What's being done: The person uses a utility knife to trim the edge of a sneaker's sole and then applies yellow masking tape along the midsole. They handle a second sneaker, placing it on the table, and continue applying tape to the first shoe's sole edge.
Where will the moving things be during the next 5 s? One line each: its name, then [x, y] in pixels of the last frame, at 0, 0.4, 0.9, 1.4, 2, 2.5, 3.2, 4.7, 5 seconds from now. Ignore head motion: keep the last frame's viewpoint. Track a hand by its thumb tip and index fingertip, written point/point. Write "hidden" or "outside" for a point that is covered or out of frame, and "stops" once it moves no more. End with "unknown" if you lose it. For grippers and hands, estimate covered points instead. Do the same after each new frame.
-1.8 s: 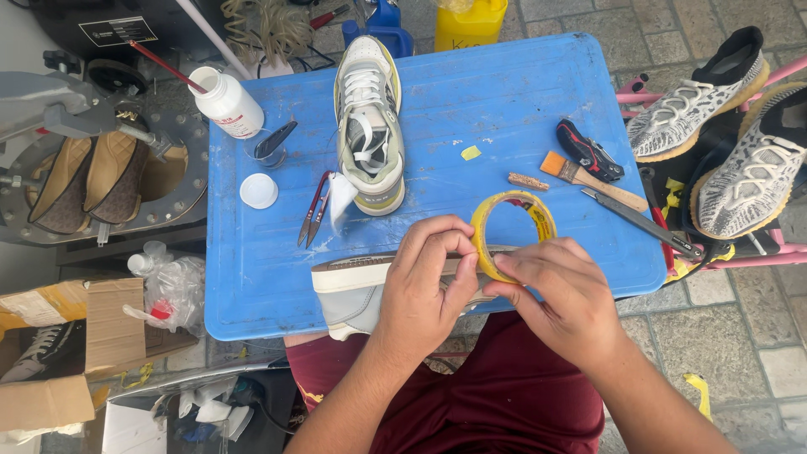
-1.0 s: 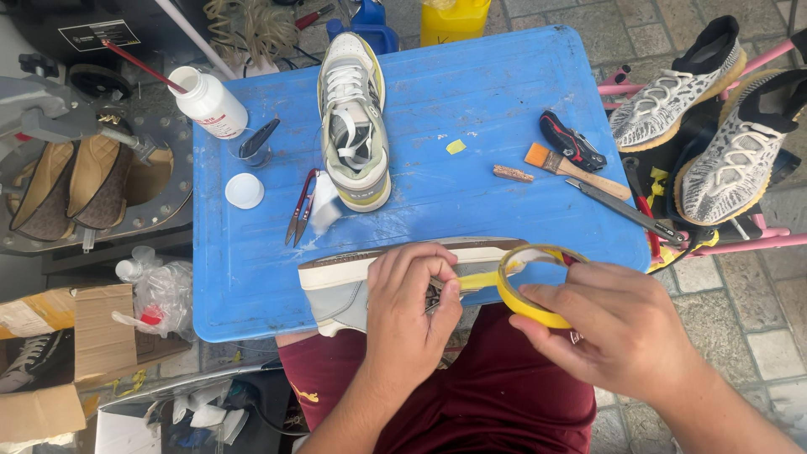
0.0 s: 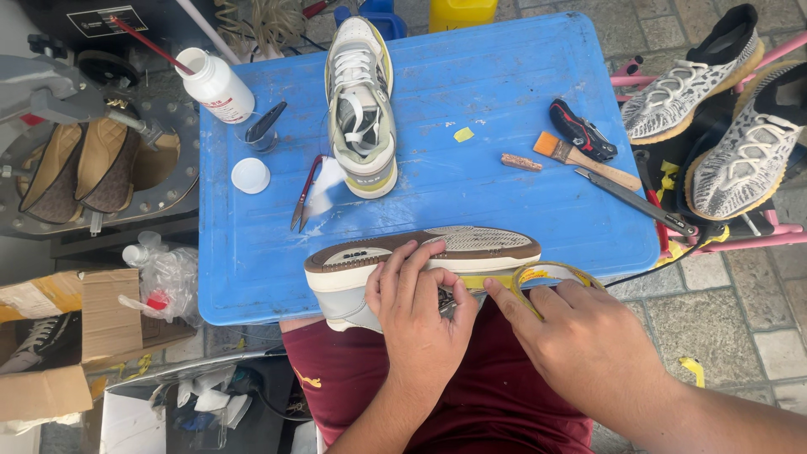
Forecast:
yellow masking tape roll: [559, 293] [563, 291] [567, 290] [572, 291] [571, 285] [570, 283] [569, 281] [565, 275] [558, 270]
left hand: [457, 285]/[449, 281] [459, 282]/[450, 279] [459, 280]/[450, 279] [459, 280]/[450, 279] [461, 277]/[450, 276] [460, 275]/[449, 274] [458, 276]/[449, 279] [453, 265]/[446, 229] [459, 254]/[463, 222]
right hand: [524, 323]/[491, 279] [528, 316]/[492, 272] [537, 317]/[490, 271] [538, 318]/[492, 274] [535, 312]/[491, 267] [535, 310]/[490, 264] [536, 307]/[489, 258] [534, 302]/[479, 255] [524, 309]/[496, 268]

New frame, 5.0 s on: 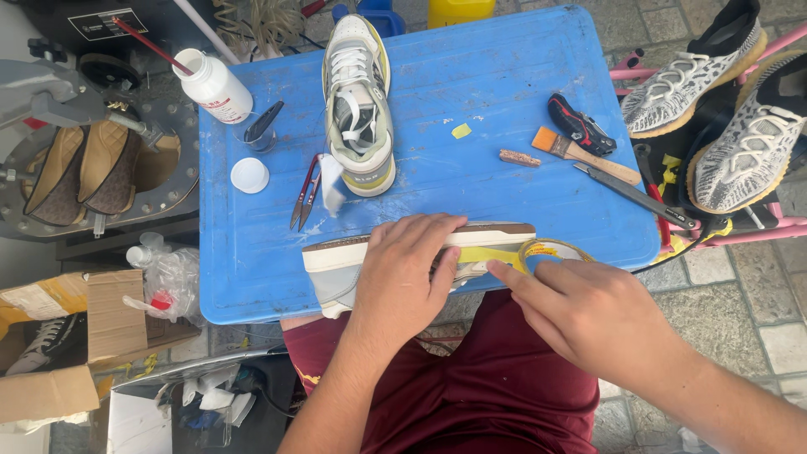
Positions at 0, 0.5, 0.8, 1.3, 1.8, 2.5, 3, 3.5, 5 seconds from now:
yellow masking tape roll: [555, 265] [562, 268] [567, 267] [567, 264] [567, 263] [566, 258] [577, 255] [578, 255] [521, 284]
white and grey sneaker with brown sole: [416, 266] [416, 265] [415, 264] [414, 265] [416, 263] [416, 260] [416, 260] [416, 260] [431, 349]
left hand: [455, 251]/[459, 219] [465, 252]/[462, 224] [465, 252]/[462, 225] [463, 252]/[462, 224] [491, 254]/[493, 221] [485, 249]/[487, 220] [484, 249]/[486, 220] [484, 249]/[486, 220] [467, 359]/[424, 308]
right hand: [521, 305]/[493, 265] [523, 304]/[494, 257] [523, 299]/[496, 252] [524, 295]/[493, 249] [528, 303]/[506, 262] [537, 288]/[516, 248] [539, 292]/[513, 250] [540, 287]/[514, 247] [495, 342]/[464, 313]

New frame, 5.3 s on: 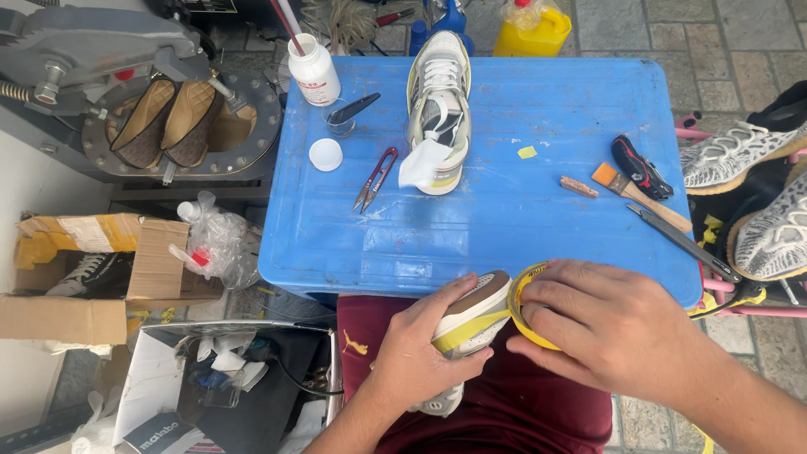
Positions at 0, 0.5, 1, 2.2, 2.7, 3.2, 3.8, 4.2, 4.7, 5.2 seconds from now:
yellow masking tape roll: [550, 304] [547, 315] [558, 320] [559, 314] [558, 316] [554, 320] [552, 324] [519, 341] [500, 346] [510, 345]
white and grey sneaker with brown sole: [456, 343] [445, 346] [448, 345] [449, 346] [451, 346] [452, 347] [454, 346] [440, 339] [416, 346] [420, 343]
left hand: [488, 355]/[471, 274] [473, 358]/[497, 267] [486, 348]/[515, 281] [495, 341]/[511, 282] [494, 350]/[509, 286] [491, 355]/[511, 290] [485, 358]/[511, 294] [460, 381]/[482, 288] [420, 400]/[456, 306] [434, 389]/[458, 303]
right hand: [518, 344]/[534, 309] [515, 359]/[536, 336] [517, 353]/[559, 350] [520, 336]/[547, 331] [517, 335]/[550, 336] [513, 337]/[551, 335] [512, 341]/[544, 336] [483, 372]/[512, 345] [486, 399]/[509, 364] [488, 382]/[519, 363]

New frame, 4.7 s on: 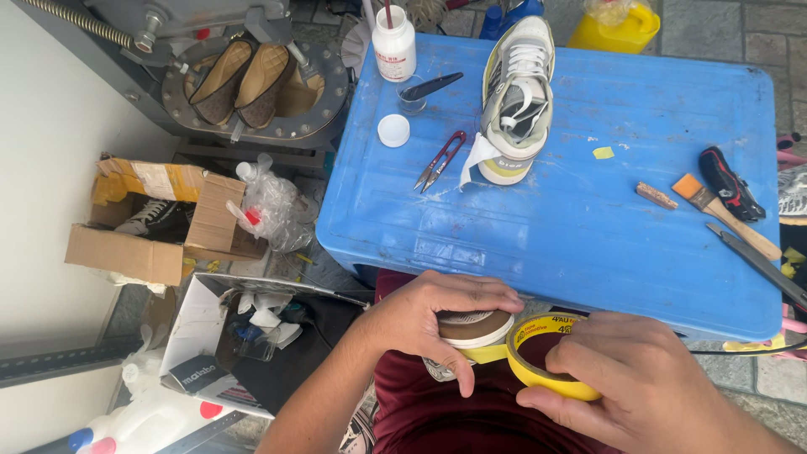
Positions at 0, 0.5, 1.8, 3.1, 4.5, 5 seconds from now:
yellow masking tape roll: [556, 356] [564, 356] [552, 338] [537, 337] [541, 316] [523, 290]
white and grey sneaker with brown sole: [467, 339] [470, 337] [465, 337] [454, 334] [459, 324] [453, 311]
left hand: [464, 395]/[514, 306] [479, 386]/[518, 303] [470, 381]/[507, 306] [464, 349]/[485, 304] [463, 329]/[487, 292] [478, 325]/[485, 270]
right hand: [534, 407]/[565, 375] [535, 390]/[572, 376] [518, 359]/[546, 349] [511, 392]/[484, 347] [518, 362]/[488, 324] [500, 330]/[482, 301]

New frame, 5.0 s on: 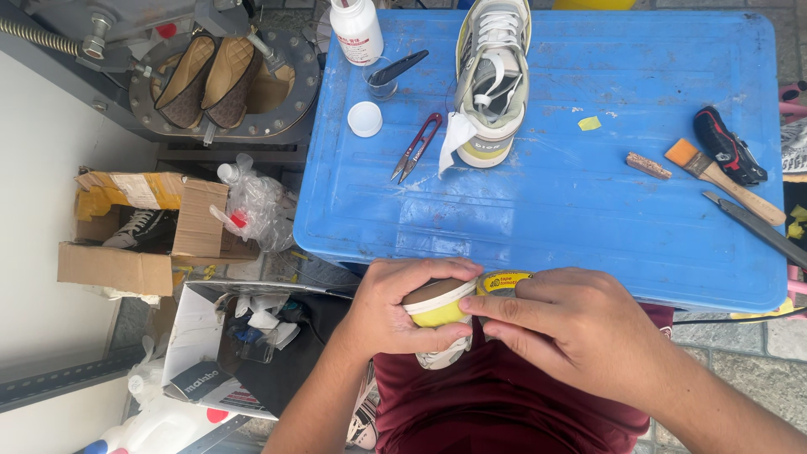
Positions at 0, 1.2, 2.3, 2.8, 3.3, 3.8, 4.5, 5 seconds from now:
yellow masking tape roll: [511, 290] [513, 341] [526, 325] [564, 340] stops
white and grey sneaker with brown sole: [441, 317] [426, 338] [459, 329] [509, 329] stops
left hand: [468, 329]/[471, 271] [430, 365]/[442, 331] [476, 358]/[466, 298] [508, 365]/[505, 310] [502, 369]/[505, 320] [499, 372]/[500, 322] stops
right hand: [490, 333]/[469, 305] [500, 398]/[456, 350] [511, 374]/[475, 327] [548, 387]/[527, 340] [541, 391]/[518, 345] [543, 391]/[515, 347] [544, 386]/[517, 345] [544, 384]/[516, 346]

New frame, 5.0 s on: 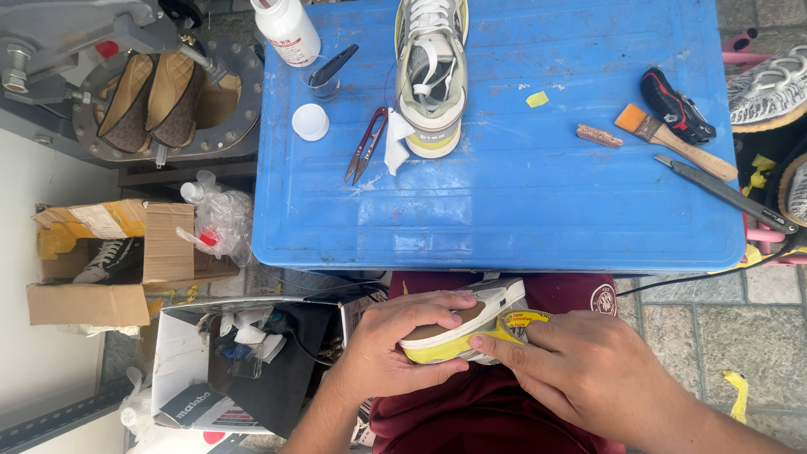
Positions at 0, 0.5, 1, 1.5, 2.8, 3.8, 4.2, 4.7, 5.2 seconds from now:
white and grey sneaker with brown sole: [467, 322] [469, 321] [468, 322] [466, 323] [452, 322] stops
left hand: [467, 369]/[458, 320] [467, 371]/[458, 324] [467, 371]/[458, 324] [462, 373]/[456, 325] [432, 348]/[421, 333] [429, 343]/[417, 328] stops
right hand: [514, 373]/[481, 340] [515, 374]/[473, 345] [515, 371]/[474, 342] [517, 367]/[476, 340] [504, 373]/[462, 334] [504, 374]/[464, 333] [502, 363]/[461, 329] [501, 367]/[463, 331] [497, 365]/[456, 332]

